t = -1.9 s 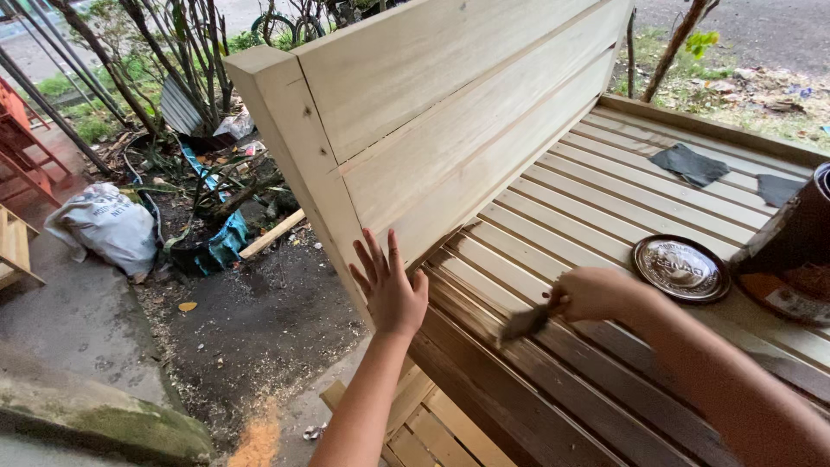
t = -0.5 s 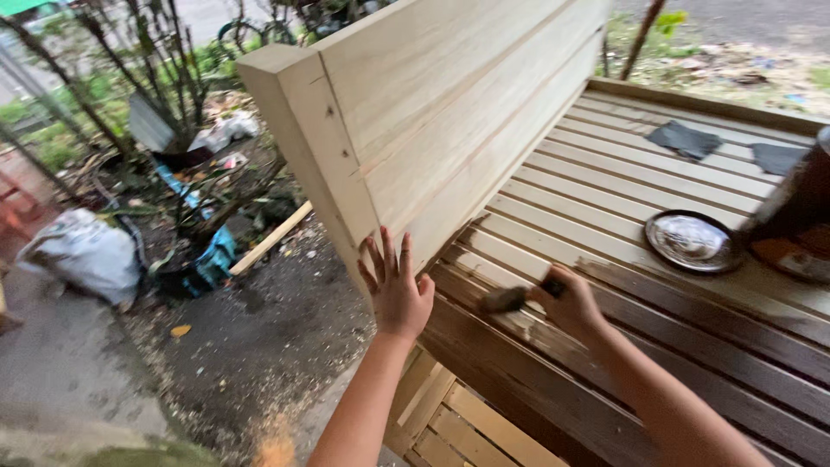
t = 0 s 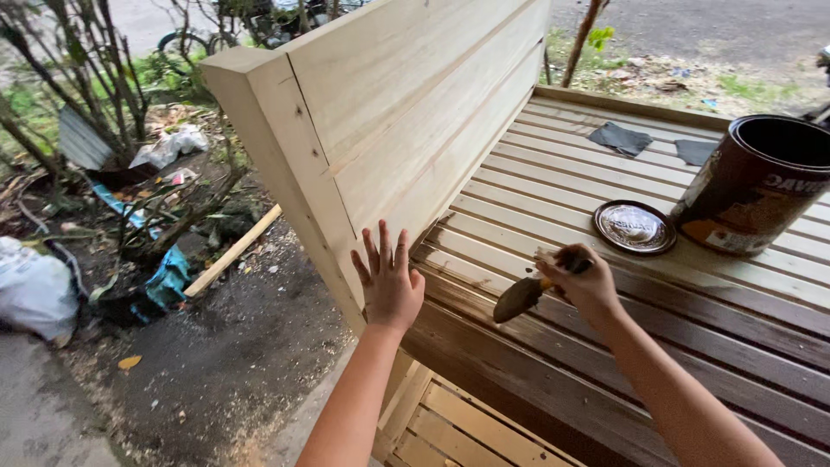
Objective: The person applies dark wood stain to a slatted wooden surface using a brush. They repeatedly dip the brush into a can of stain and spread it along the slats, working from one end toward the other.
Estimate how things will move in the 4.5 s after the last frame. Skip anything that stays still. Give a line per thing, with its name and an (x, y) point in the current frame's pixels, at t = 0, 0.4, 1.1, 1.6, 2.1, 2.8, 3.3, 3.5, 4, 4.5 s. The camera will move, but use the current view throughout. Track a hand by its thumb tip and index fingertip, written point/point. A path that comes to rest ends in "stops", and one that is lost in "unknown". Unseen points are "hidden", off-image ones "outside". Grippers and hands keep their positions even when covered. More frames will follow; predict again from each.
paint brush with yellow handle: (532, 289) (460, 265) (609, 294) (464, 284) (546, 318) (566, 285) (505, 295) (549, 291) (505, 279) (452, 243)
left hand: (411, 272)/(401, 230) (413, 261)/(415, 221) (427, 273)/(434, 232) (418, 286)/(421, 243) (423, 290)/(424, 250) (426, 293)/(425, 252) (422, 292)/(424, 250) (423, 292)/(427, 251) (429, 286)/(430, 244) (427, 287)/(429, 244)
right hand: (543, 269)/(552, 263) (476, 252)/(472, 257) (604, 289)/(617, 285) (475, 269)/(480, 274) (547, 289)/(549, 293) (557, 271)/(561, 274) (531, 274)/(529, 282) (554, 274)/(566, 280) (521, 261)/(524, 268) (464, 234)/(466, 236)

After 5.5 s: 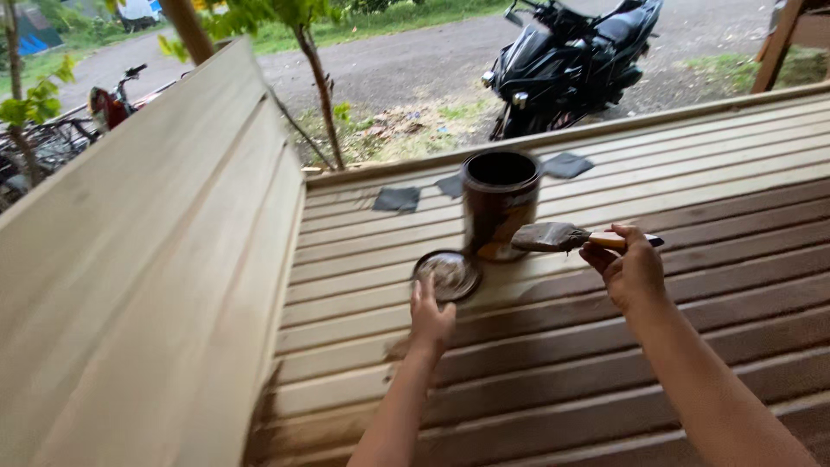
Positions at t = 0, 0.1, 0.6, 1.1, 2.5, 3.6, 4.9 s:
paint brush with yellow handle: (577, 239) (590, 224) (631, 222) (649, 222) outside hidden outside
open can of wood stain: (501, 205) (501, 205) (493, 206) (492, 208) (729, 209) (795, 241) (776, 238)
left hand: (451, 303)/(427, 270) (471, 270)/(446, 247) (479, 199)/(443, 219) (482, 200)/(445, 216) (699, 212)/(702, 211) (781, 216)/(727, 219) (723, 210)/(682, 200)
right hand: (622, 227)/(610, 228) (637, 212)/(622, 214) (678, 207)/(662, 214) (701, 208)/(684, 215) outside (768, 216)/(758, 207) outside

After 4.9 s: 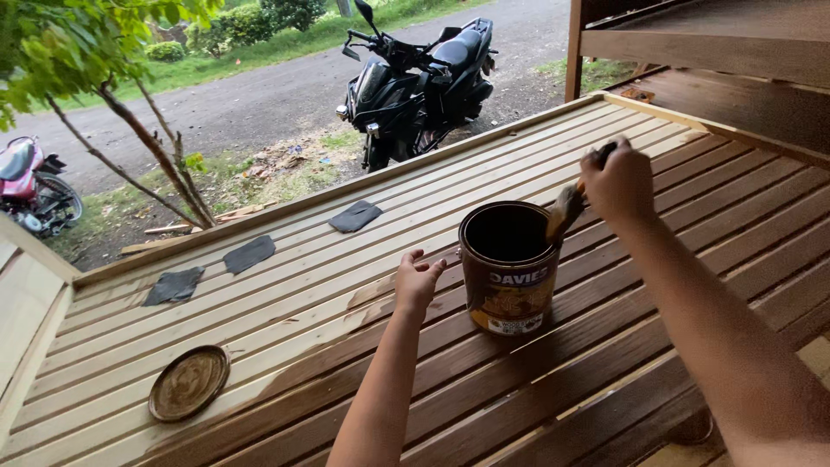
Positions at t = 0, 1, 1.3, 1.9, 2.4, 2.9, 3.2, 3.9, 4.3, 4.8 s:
paint brush with yellow handle: (573, 198) (582, 196) (469, 219) outside outside outside outside outside outside outside
left hand: (443, 262)/(420, 253) (435, 274)/(411, 263) (335, 312)/(312, 305) outside outside outside outside outside outside outside
right hand: (585, 148)/(606, 152) (638, 154)/(641, 164) (511, 211)/(512, 206) outside/(123, 465) outside (160, 455)/(168, 449) outside outside outside outside

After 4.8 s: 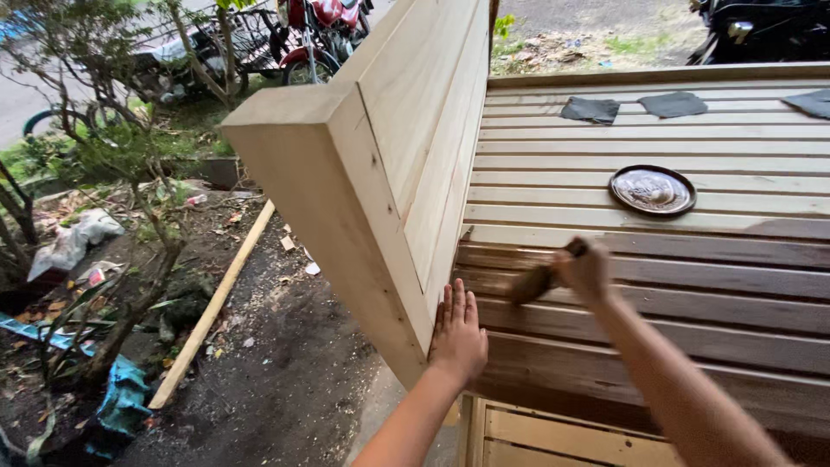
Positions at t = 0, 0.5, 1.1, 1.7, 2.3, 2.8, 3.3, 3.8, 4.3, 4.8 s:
paint brush with yellow handle: (543, 275) (508, 282) (547, 260) (562, 267) (569, 273) (601, 296) (588, 305) (563, 287) (645, 308) (633, 296)
left hand: (482, 332)/(465, 292) (483, 332)/(466, 289) (478, 328)/(464, 286) (478, 322)/(462, 280) (478, 320)/(462, 279) (471, 323)/(458, 284) (476, 314)/(465, 273) (482, 319)/(473, 280) (481, 338)/(472, 298) (487, 322)/(478, 285)
right hand: (557, 245)/(561, 252) (498, 254)/(502, 255) (564, 242)/(566, 243) (581, 246)/(584, 251) (580, 247)/(587, 256) (618, 283)/(625, 284) (592, 282)/(600, 292) (576, 264)/(574, 251) (692, 276)/(677, 291) (668, 293)/(670, 292)

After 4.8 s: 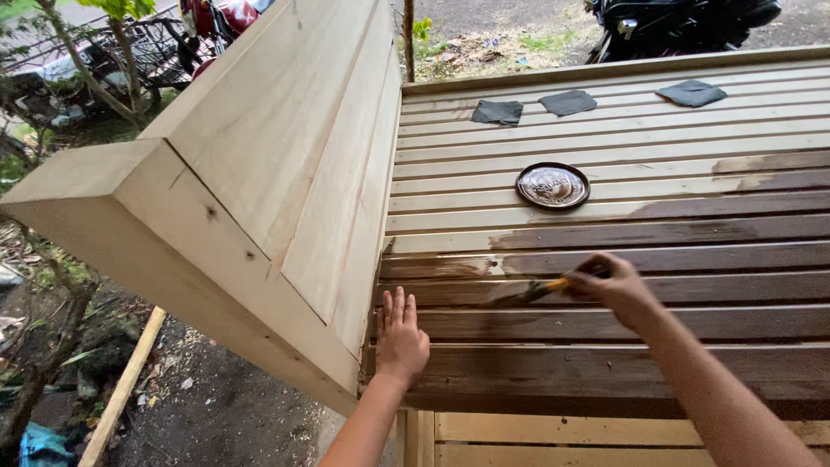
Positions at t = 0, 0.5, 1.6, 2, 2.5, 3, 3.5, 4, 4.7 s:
paint brush with yellow handle: (545, 287) (501, 307) (509, 297) (403, 304) (414, 303) (431, 295) (426, 297) (458, 295) (473, 290)
left hand: (418, 331)/(406, 295) (406, 327)/(395, 292) (393, 357)/(375, 319) (369, 347)/(359, 311) (371, 341)/(359, 307) (370, 337)/(362, 299) (359, 337)/(350, 299) (365, 331)/(354, 295) (370, 331)/(357, 291)
right hand: (572, 280)/(575, 279) (519, 318)/(510, 304) (534, 294)/(523, 295) (439, 296)/(419, 294) (448, 297)/(431, 295) (454, 295)/(442, 292) (443, 291)/(438, 294) (491, 286)/(464, 281) (495, 286)/(478, 277)

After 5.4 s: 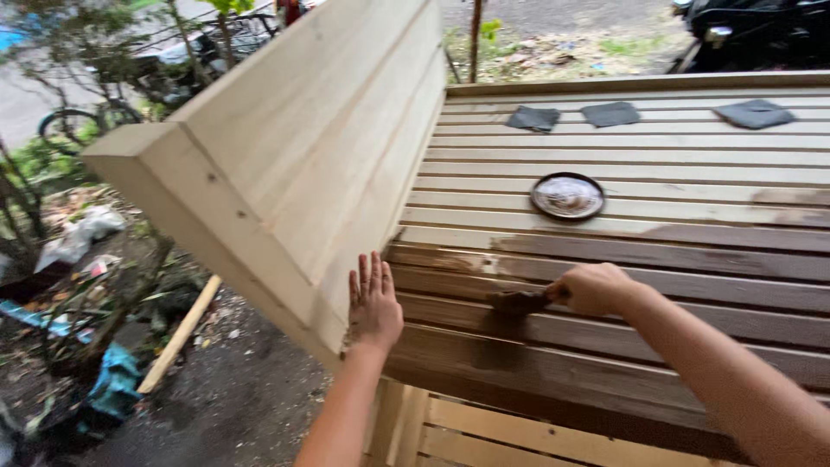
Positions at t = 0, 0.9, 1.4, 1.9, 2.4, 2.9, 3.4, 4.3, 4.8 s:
paint brush with yellow handle: (529, 300) (400, 316) (502, 323) (510, 323) (395, 312) (486, 324) (527, 274) (506, 264) (527, 271)
left hand: (386, 297)/(380, 259) (368, 293)/(361, 259) (398, 284)/(387, 251) (399, 284)/(390, 251) (372, 285)/(365, 252) (399, 289)/(390, 256) (419, 278)/(408, 246) (427, 238)/(419, 211) (408, 262)/(402, 232)
right hand: (570, 297)/(548, 299) (430, 318)/(417, 313) (530, 317)/(529, 322) (537, 322)/(534, 323) (415, 311)/(413, 310) (516, 315)/(516, 316) (554, 279)/(543, 278) (535, 265)/(524, 266) (557, 276)/(548, 266)

